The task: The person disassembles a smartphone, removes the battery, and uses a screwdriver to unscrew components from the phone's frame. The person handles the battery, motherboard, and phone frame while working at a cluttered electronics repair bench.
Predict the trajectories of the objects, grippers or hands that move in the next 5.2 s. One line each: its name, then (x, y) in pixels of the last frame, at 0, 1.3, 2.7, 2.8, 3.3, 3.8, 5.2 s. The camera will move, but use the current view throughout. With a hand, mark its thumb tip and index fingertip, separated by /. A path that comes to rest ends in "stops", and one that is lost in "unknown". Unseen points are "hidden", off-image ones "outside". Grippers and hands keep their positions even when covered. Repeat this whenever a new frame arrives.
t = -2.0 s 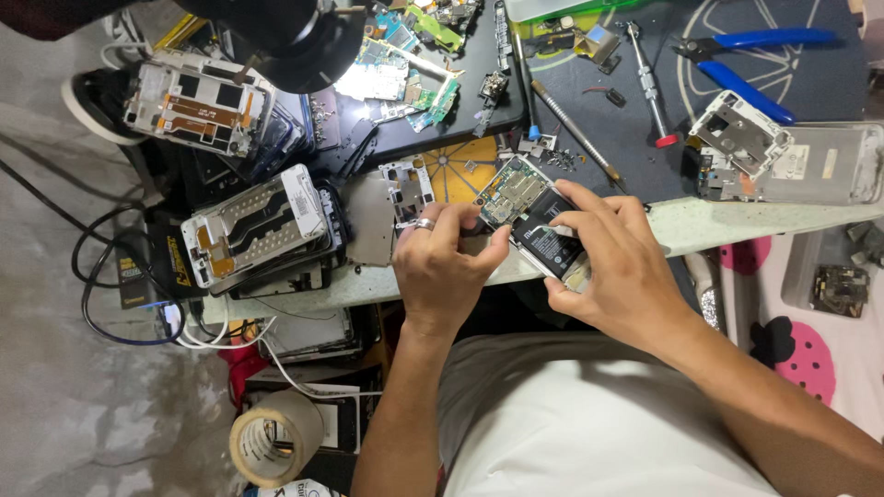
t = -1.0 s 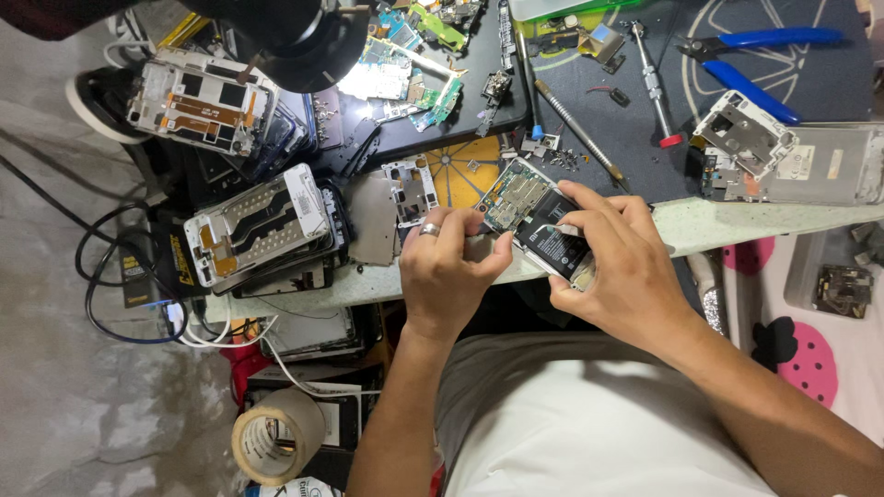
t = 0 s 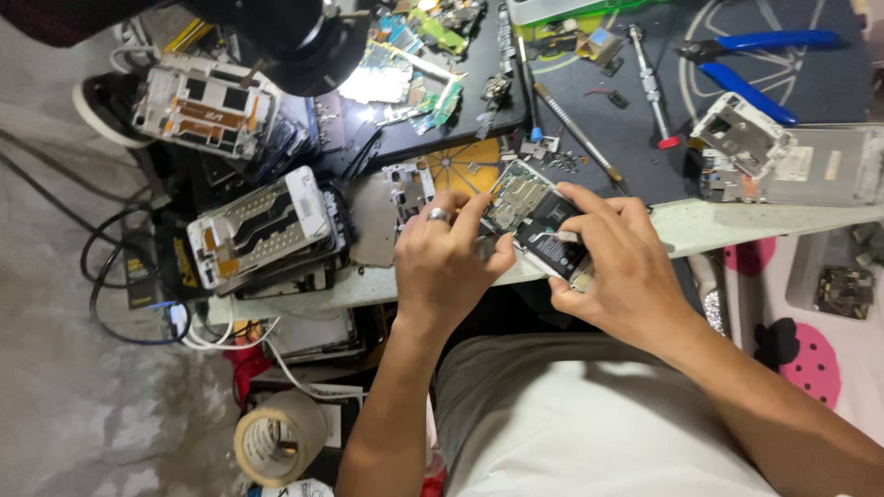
silver curved tweezers: (570, 237) (570, 240) (566, 249) (565, 249) (568, 253) (574, 258) (577, 185)
left hand: (503, 235)/(485, 197) (506, 237)/(478, 201) (501, 232)/(486, 219) (501, 232)/(484, 220) (501, 234)/(483, 225) stops
right hand: (557, 282)/(566, 230) (559, 285)/(571, 234) (554, 283)/(568, 245) (554, 283)/(568, 245) (556, 283)/(569, 248) (556, 284)/(572, 250) (594, 203)/(585, 184)

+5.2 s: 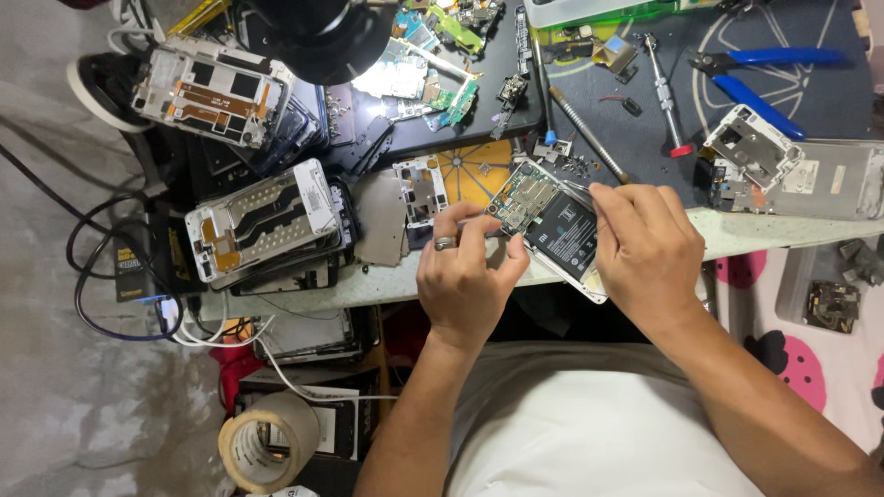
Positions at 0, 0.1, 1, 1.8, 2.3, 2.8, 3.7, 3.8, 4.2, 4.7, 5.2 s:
silver curved tweezers: (586, 191) (585, 191) (581, 185) (577, 190) (580, 196) (580, 199) (601, 218) stops
left hand: (513, 239)/(491, 230) (514, 238)/(492, 229) (514, 242)/(492, 221) (515, 244)/(490, 213) (513, 242)/(488, 213) (517, 244)/(488, 210) (523, 247)/(496, 203) (520, 245)/(494, 206) (520, 243)/(492, 207) (521, 246)/(494, 212) (523, 244)/(495, 213)
right hand: (602, 209)/(594, 190) (602, 213)/(593, 190) (604, 212)/(587, 186) (600, 212)/(585, 188) (599, 211)/(587, 191) (595, 214)/(588, 195) (605, 236)/(579, 214) stops

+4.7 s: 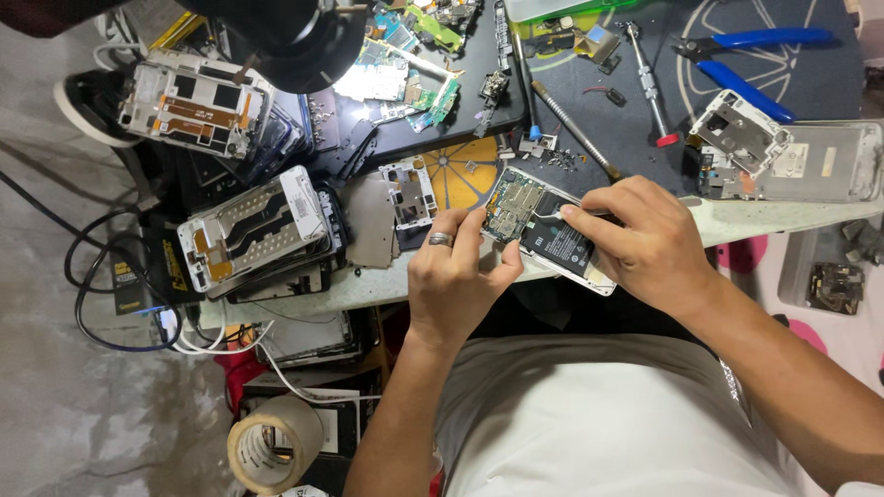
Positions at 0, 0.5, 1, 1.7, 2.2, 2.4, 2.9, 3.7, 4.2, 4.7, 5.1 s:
silver curved tweezers: (591, 213) (591, 213) (588, 213) (586, 215) (586, 217) (587, 216) (585, 217) (581, 218) (581, 219) (567, 221) (570, 210)
right hand: (596, 234)/(564, 211) (594, 231)/(565, 210) (596, 231)/(567, 209) (594, 232)/(566, 214) (596, 235)/(567, 215) (597, 235)/(568, 214) (594, 232)/(571, 214) (593, 232)/(569, 212) (591, 233)/(569, 214) (588, 232)/(570, 211) (579, 215)/(580, 201)

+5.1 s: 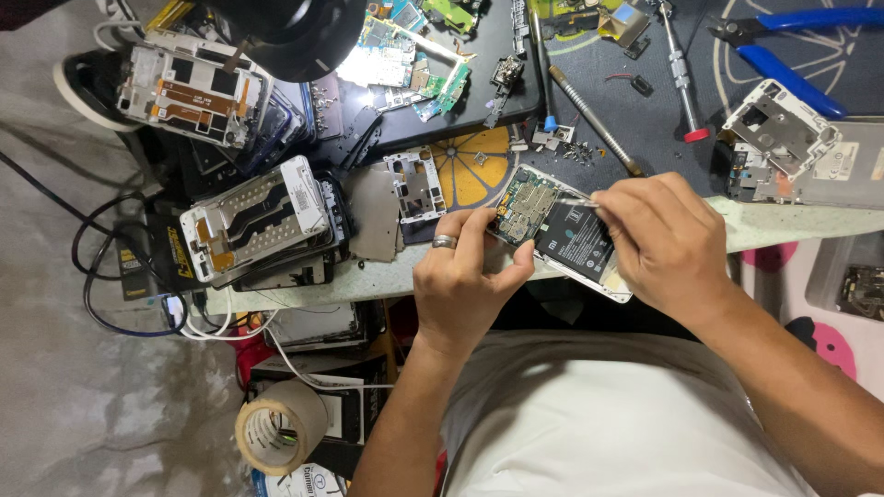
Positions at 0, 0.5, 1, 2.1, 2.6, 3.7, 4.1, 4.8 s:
silver curved tweezers: (591, 203) (579, 185) (575, 186) (576, 187) (586, 190) (587, 192) (586, 193) (577, 188)
right hand: (600, 209)/(602, 194) (603, 204)/(586, 176) (598, 207)/(582, 183) (596, 205)/(582, 182) (603, 207)/(596, 187) (613, 211)/(596, 187) (610, 215)/(594, 189) (601, 204)/(584, 180)

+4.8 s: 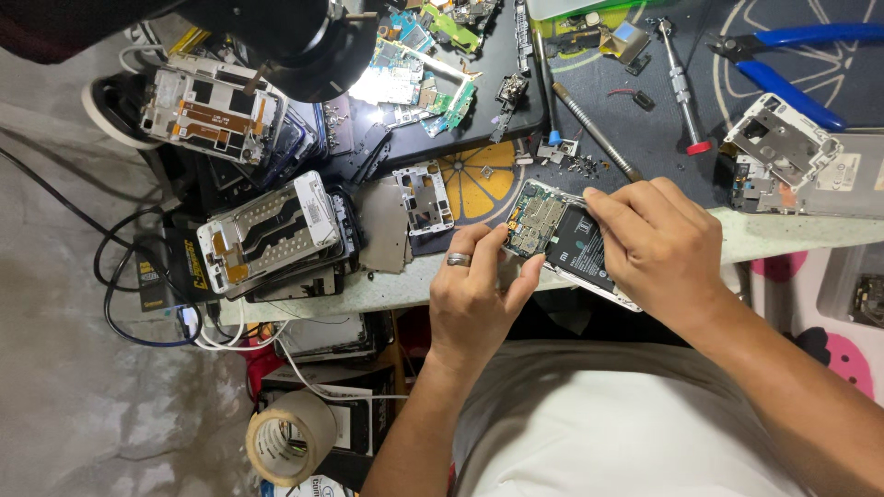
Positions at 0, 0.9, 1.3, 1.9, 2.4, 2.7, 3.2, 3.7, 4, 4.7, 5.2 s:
opened white smartphone with black battery: (573, 243) (575, 244) (574, 244) (573, 244) (574, 243) (589, 243) (591, 247) (591, 247) (591, 247) (578, 236) (573, 242)
silver curved tweezers: (581, 200) (579, 201) (579, 200) (579, 199) (573, 191) (635, 213) (635, 213) (635, 213) (635, 213) (598, 193) (585, 190)
right hand: (606, 216)/(589, 192) (601, 218)/(585, 196) (598, 216)/(585, 194) (591, 211)/(587, 191) (600, 208)/(580, 180) (679, 159)/(673, 141) (875, 70)/(873, 50) (881, 74)/outside (863, 97)/(870, 75) (612, 203)/(605, 186) (601, 207)/(593, 185)

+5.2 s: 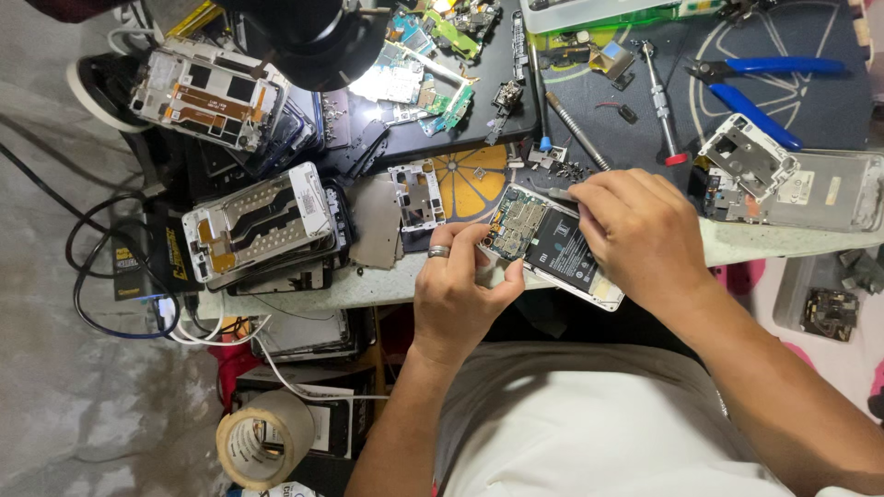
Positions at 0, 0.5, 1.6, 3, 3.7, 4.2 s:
left hand: (511, 262)/(485, 230) (511, 264)/(484, 231) (524, 268)/(487, 239) (524, 262)/(516, 246) (525, 265)/(517, 258) (521, 265)/(518, 261)
right hand: (583, 212)/(577, 192) (577, 246)/(569, 211) (548, 280)/(569, 205) stops

